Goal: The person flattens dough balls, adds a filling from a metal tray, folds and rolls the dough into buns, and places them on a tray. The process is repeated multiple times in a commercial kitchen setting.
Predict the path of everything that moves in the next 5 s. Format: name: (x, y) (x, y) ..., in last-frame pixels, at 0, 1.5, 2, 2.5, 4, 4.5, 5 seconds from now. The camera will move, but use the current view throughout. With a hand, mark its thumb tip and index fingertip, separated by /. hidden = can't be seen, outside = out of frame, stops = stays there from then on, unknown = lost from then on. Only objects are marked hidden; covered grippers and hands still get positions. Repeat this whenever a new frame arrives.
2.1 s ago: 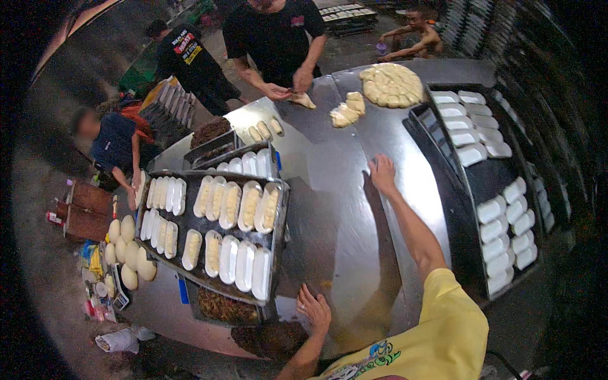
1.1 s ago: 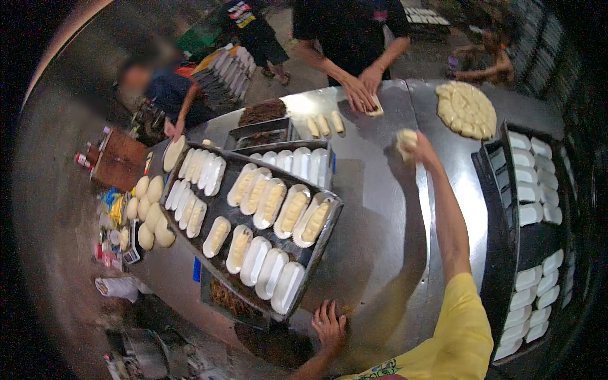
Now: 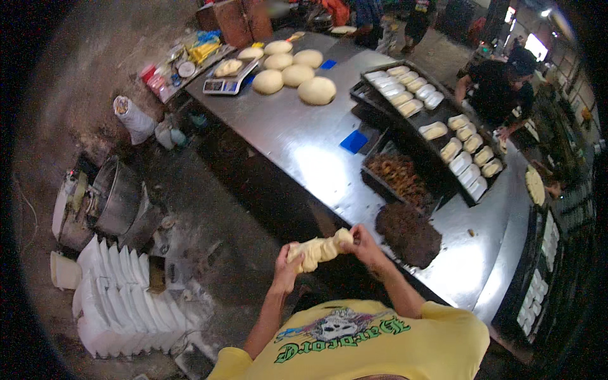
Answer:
lumpy strip of dough: (319, 250) (280, 139) (275, 136) (270, 126) (273, 117) stops
dough piece for a filled bun: hidden hidden (300, 158) (299, 155) (322, 118) (323, 113) (313, 110)
left hand: (306, 256)/(303, 246) (252, 111)/(250, 103) (286, 144)/(290, 142) (289, 144)/(292, 141) (319, 108)/(327, 113) (315, 102)/(323, 107) (312, 93)/(315, 102)
right hand: (343, 245)/(350, 234) (301, 150)/(309, 150) (302, 159)/(308, 159) (296, 157)/(307, 158) (324, 116)/(331, 110) (323, 118)/(330, 112) (319, 111)/(321, 112)

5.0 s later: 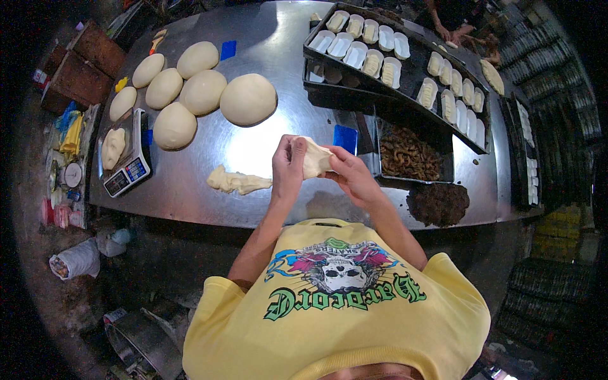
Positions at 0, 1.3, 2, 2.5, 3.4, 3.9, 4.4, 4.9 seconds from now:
dough piece for a filled bun: (314, 159) (308, 181) (315, 169) (314, 176) (309, 185) (303, 188) (304, 181) (304, 182)
left hand: (303, 138)/(306, 142) (297, 195)/(297, 192) (306, 164)/(307, 165) (312, 159)/(318, 163) (304, 193)/(303, 180) (301, 191)/(297, 172) (306, 209)/(299, 186) (303, 202)/(302, 188)
right hand: (328, 157)/(320, 149) (306, 179)/(308, 172) (326, 162)/(326, 158) (333, 176)/(327, 161) (320, 205)/(318, 194) (308, 193)/(304, 176) (318, 196)/(315, 182) (399, 151)/(399, 147)

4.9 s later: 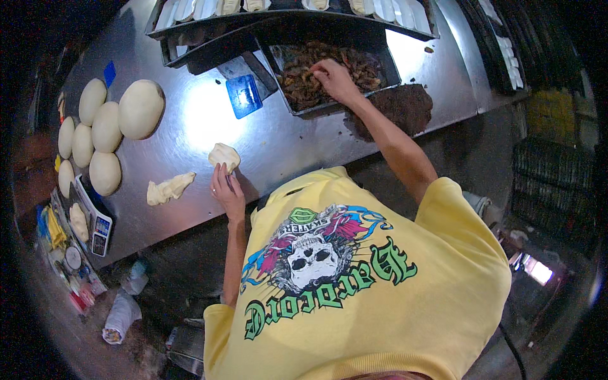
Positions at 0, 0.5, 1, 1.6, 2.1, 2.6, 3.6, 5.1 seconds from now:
brown strip of filling: (310, 72) (319, 53) (265, 117) (234, 157) (232, 158) (227, 159) (237, 155) hidden
pinch of dark brown crumbly filling: hidden hidden hidden hidden hidden (409, 103) (251, 142) hidden
left hand: (233, 178)/(225, 164) (229, 184)/(223, 172) (235, 185)/(230, 168) (231, 166)/(226, 159) (224, 169)/(222, 161) (223, 173)/(222, 166) (231, 166)/(227, 161) (244, 170)/(226, 155)
right hand: (315, 73)/(314, 68) (321, 54)/(318, 53) (265, 120)/(263, 119) (240, 153)/(238, 150) (275, 138)/(276, 134) (408, 108)/(412, 103) (254, 149)/(245, 140) (246, 163)/(230, 152)

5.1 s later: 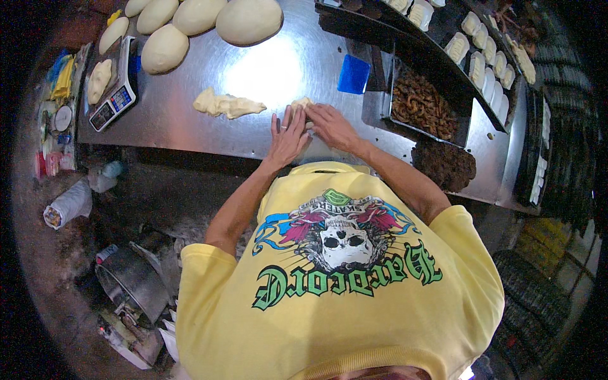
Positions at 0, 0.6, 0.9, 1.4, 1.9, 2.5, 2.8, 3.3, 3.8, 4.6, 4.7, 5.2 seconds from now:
left hand: (308, 134)/(302, 111) (299, 128)/(299, 107) (294, 113)/(281, 90) (288, 113)/(283, 104) (302, 133)/(301, 118) (303, 124)/(298, 119) (296, 113)/(288, 108) (298, 107)/(293, 103) (299, 114)/(296, 96) (300, 108)/(287, 82) (305, 107)/(292, 80) (290, 106)/(280, 85)
right hand: (315, 129)/(308, 110) (316, 122)/(310, 112) (315, 109)/(321, 97) (315, 107)/(315, 99) (311, 131)/(305, 116) (309, 122)/(307, 116) (301, 115)/(311, 106) (307, 102)/(308, 88) (305, 118)/(306, 109) (318, 110)/(331, 98) (314, 108)/(327, 96) (325, 107)/(338, 94)

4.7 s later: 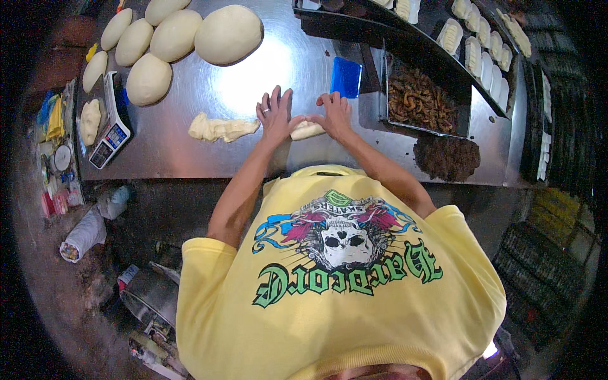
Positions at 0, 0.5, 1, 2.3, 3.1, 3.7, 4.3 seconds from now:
dough piece for a filled bun: (307, 129) (304, 129) (301, 126) (304, 125) (304, 115) (308, 112) (300, 114)
blue plastic dough scraper: (346, 78) (346, 78) (346, 78) (346, 78) (346, 78) (343, 81) (316, 102)
left hand: (301, 118)/(284, 93) (286, 119)/(272, 99) (293, 129)/(290, 122) (301, 126)/(299, 118) (294, 107)/(291, 104) (304, 117)/(307, 101) (292, 122)/(294, 93)
right hand: (310, 118)/(322, 104) (321, 116)/(333, 100) (309, 126)/(311, 118) (307, 126)/(310, 120) (314, 100)/(319, 96) (337, 85)/(363, 71) (319, 110)/(338, 87)

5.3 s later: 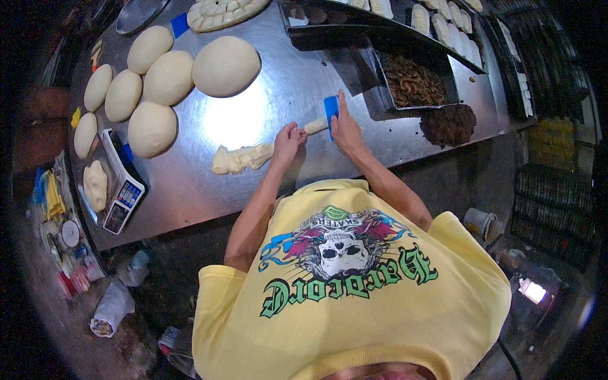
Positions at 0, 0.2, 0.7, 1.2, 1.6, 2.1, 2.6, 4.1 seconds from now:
lumpy strip of dough: (241, 159) (241, 159) (242, 160) (246, 161) (256, 159) (253, 158) (242, 158) (254, 165)
dough piece for a filled bun: (317, 125) (317, 126) (317, 126) (319, 72) outside outside stops
blue plastic dough scraper: (332, 114) (315, 115) (346, 81) stops
left hand: (296, 130)/(295, 123) (296, 129)/(296, 123) (251, 139)/(253, 133) (227, 160)/(229, 154) (217, 157)/(218, 151) (221, 155)/(217, 151) (246, 163)/(238, 153) (304, 125)/(303, 117)
right hand: (332, 119)/(345, 91) (321, 125)/(328, 97) (328, 117)/(320, 101) (317, 73)/(317, 68) outside (316, 23)/(315, 22) (257, 166)/(247, 152) (324, 116)/(320, 108)

